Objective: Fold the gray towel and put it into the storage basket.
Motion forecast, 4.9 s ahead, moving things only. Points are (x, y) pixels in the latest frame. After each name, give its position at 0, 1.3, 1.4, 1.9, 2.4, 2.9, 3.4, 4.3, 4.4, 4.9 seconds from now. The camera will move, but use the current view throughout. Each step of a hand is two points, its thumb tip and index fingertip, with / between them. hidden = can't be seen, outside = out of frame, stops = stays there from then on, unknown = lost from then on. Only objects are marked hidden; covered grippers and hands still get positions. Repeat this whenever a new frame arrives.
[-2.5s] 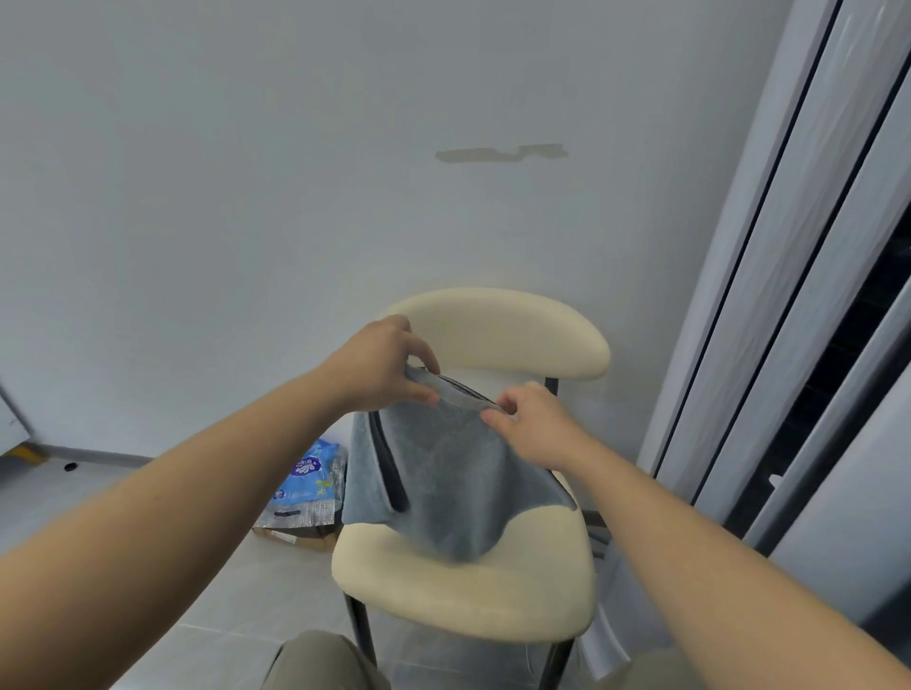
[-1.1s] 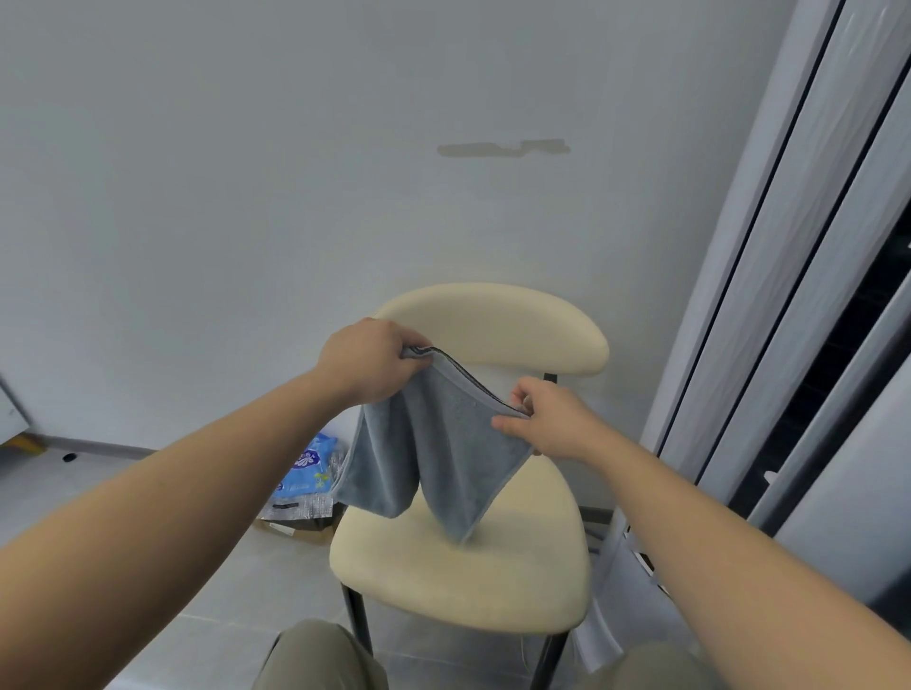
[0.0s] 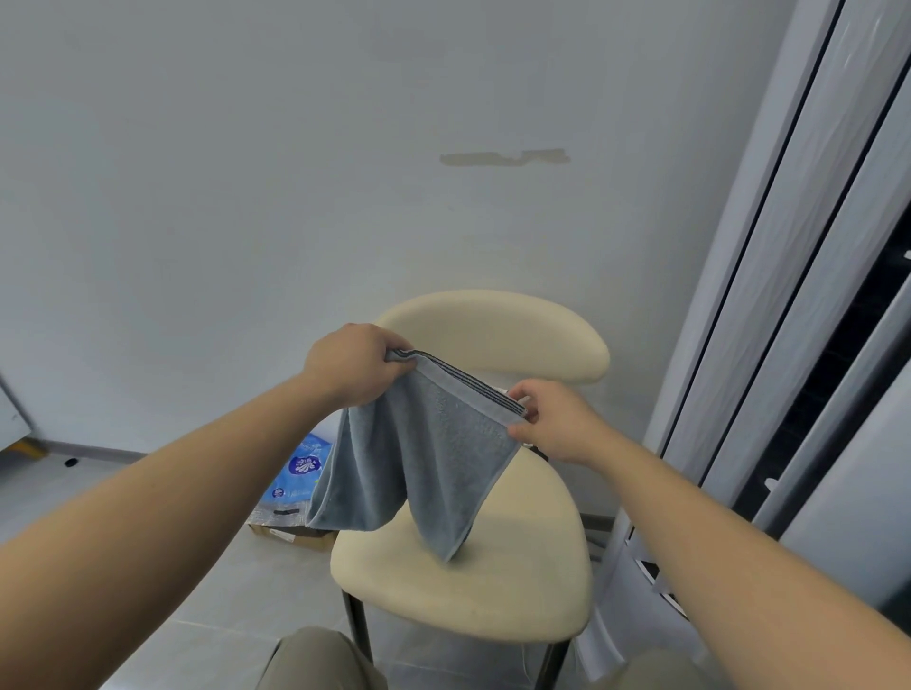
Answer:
gray towel: (420, 452) (416, 460) (418, 460) (422, 475) (425, 478) (429, 475) (452, 440) (453, 410) (466, 409) (443, 418)
left hand: (410, 354)/(412, 349) (401, 364)/(387, 370) (403, 368)/(386, 375) (406, 378)/(390, 380) (400, 387)/(381, 389) (378, 392)/(373, 366) (345, 359)/(353, 360) (359, 350)/(363, 354) (359, 351)/(358, 358) (368, 368)/(357, 380)
right hand: (506, 433)/(506, 397) (493, 427)/(506, 415) (489, 422)/(509, 416) (483, 412)/(513, 426) (476, 404)/(504, 414) (520, 416)/(549, 411) (576, 390)/(594, 379) (584, 361)/(589, 352) (588, 361)/(592, 355) (577, 374)/(584, 366)

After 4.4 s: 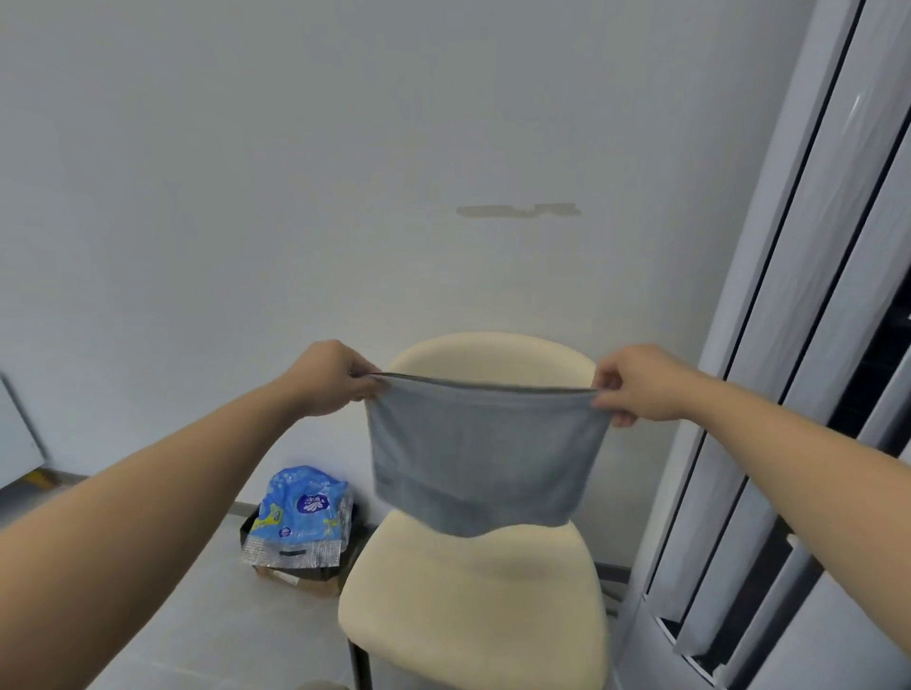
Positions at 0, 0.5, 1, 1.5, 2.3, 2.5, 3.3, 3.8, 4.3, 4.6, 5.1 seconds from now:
gray towel: (481, 455) (458, 464) (503, 487) (491, 493) (483, 595) (483, 599) (481, 582) (483, 553) (489, 476) (483, 579) (491, 579)
left hand: (378, 395)/(376, 402) (386, 412)/(376, 423) (385, 439)/(390, 442) (391, 389)/(392, 401) (365, 631)/(360, 637) (373, 604)/(372, 609) (408, 527)/(410, 517) (399, 508)/(397, 500) (389, 478)/(394, 469) (402, 611)/(398, 609) (508, 568)/(495, 539)
right hand: (602, 410)/(606, 404) (591, 423)/(598, 415) (620, 457)/(617, 440) (600, 396)/(604, 401) (605, 672)/(610, 664) (604, 645)/(609, 643) (564, 544)/(557, 532) (579, 524)/(577, 518) (597, 495)/(586, 482) (576, 619)/(581, 617) (574, 560)/(576, 592)

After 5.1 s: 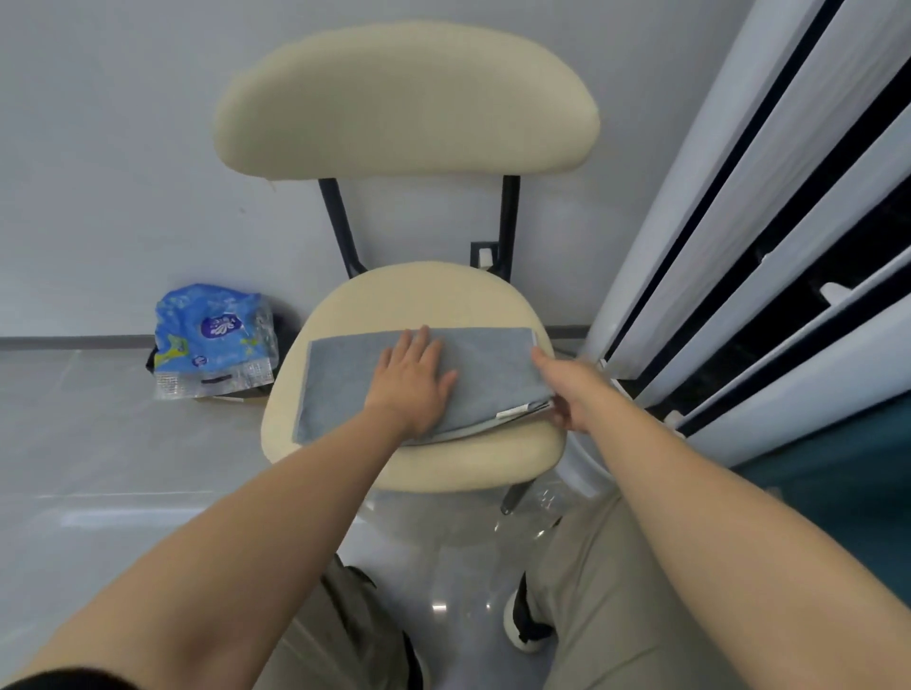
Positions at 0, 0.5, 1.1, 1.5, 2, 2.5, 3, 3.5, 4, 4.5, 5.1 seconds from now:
gray towel: (434, 381) (438, 386) (426, 410) (419, 400) (407, 405) (412, 410) (197, 288) hidden outside outside outside
left hand: (452, 368)/(434, 337) (479, 372)/(450, 339) (380, 390)/(389, 391) (358, 368)/(380, 399) (372, 398)/(343, 391) (370, 403)/(351, 406) (211, 350)/(229, 343) unknown
right hand: (528, 345)/(530, 374) (533, 336)/(541, 360) (438, 351)/(448, 352) (360, 404)/(366, 400) (431, 385)/(443, 355) (447, 376)/(470, 395) (173, 203)/(209, 198) outside outside outside outside

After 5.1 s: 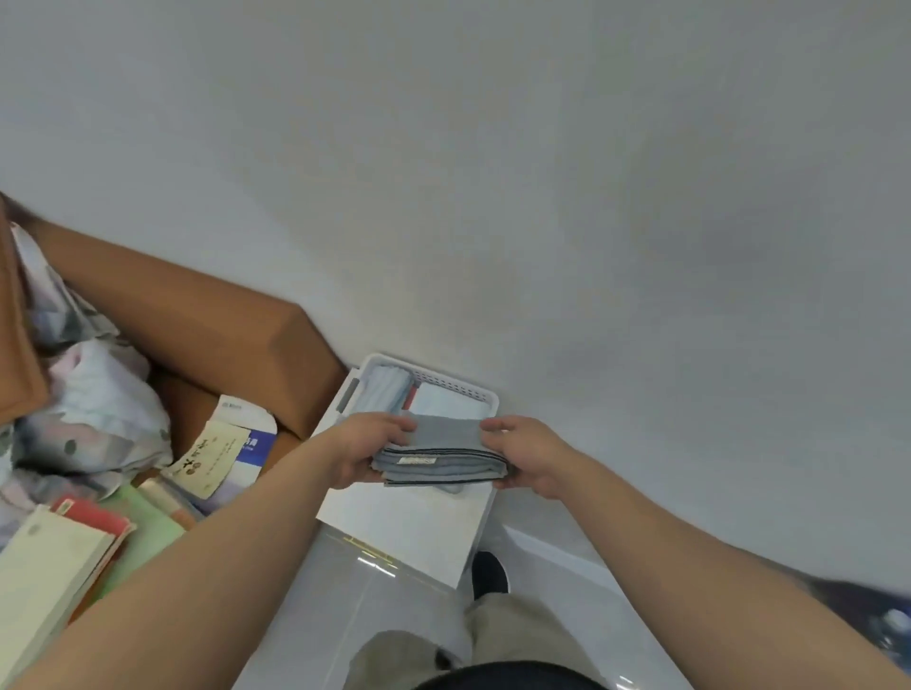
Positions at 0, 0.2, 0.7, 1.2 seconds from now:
gray towel: (441, 448) (429, 399) (433, 426) (433, 431)
left hand: (401, 443)/(416, 430) (387, 407)/(407, 389) (391, 441)/(413, 420) (397, 439)/(431, 397)
right hand: (481, 438)/(479, 428) (457, 419)/(456, 398) (447, 469)/(453, 439) (451, 459)/(460, 409)

